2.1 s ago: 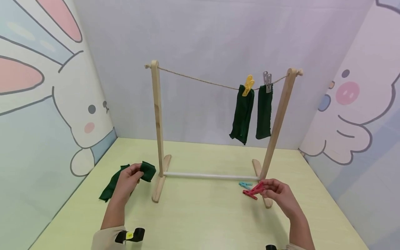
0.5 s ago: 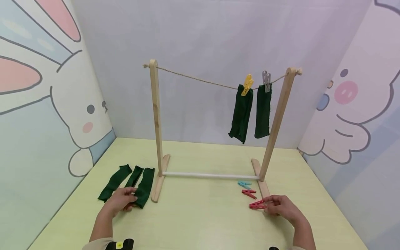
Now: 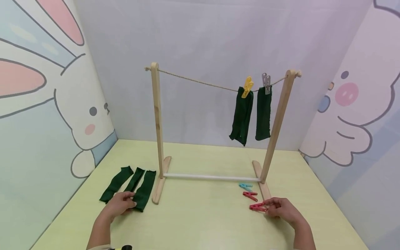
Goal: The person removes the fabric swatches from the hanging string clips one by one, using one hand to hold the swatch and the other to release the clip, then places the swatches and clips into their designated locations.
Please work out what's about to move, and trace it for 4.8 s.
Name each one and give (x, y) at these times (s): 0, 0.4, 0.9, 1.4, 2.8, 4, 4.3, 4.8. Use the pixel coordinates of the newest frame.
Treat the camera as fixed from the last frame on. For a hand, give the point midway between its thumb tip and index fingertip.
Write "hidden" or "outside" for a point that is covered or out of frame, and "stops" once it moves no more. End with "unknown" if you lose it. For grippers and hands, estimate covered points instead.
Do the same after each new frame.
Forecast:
left hand: (132, 203) (130, 198) (146, 190) (160, 183) (188, 166) (203, 149) (210, 147) (217, 141)
right hand: (268, 212) (273, 206) (274, 195) (274, 182) (265, 156) (265, 132) (263, 125) (262, 113)

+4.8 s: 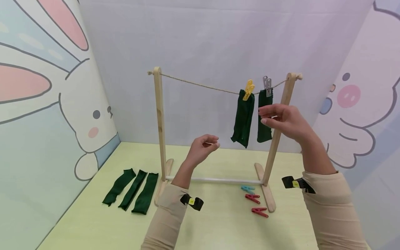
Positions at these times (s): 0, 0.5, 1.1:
left hand: (219, 143) (227, 137) (234, 129)
right hand: (263, 115) (263, 104) (263, 88)

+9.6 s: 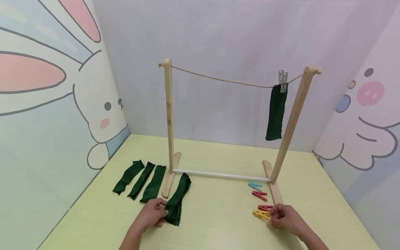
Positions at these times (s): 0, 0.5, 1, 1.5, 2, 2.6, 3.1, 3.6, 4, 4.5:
left hand: (166, 213) (164, 209) (171, 195) (182, 181) (194, 173) (205, 163) (216, 155) (224, 150) (232, 145) unknown
right hand: (274, 223) (276, 215) (284, 196) (288, 180) (290, 169) (294, 155) (297, 140) (299, 127) (300, 115) unknown

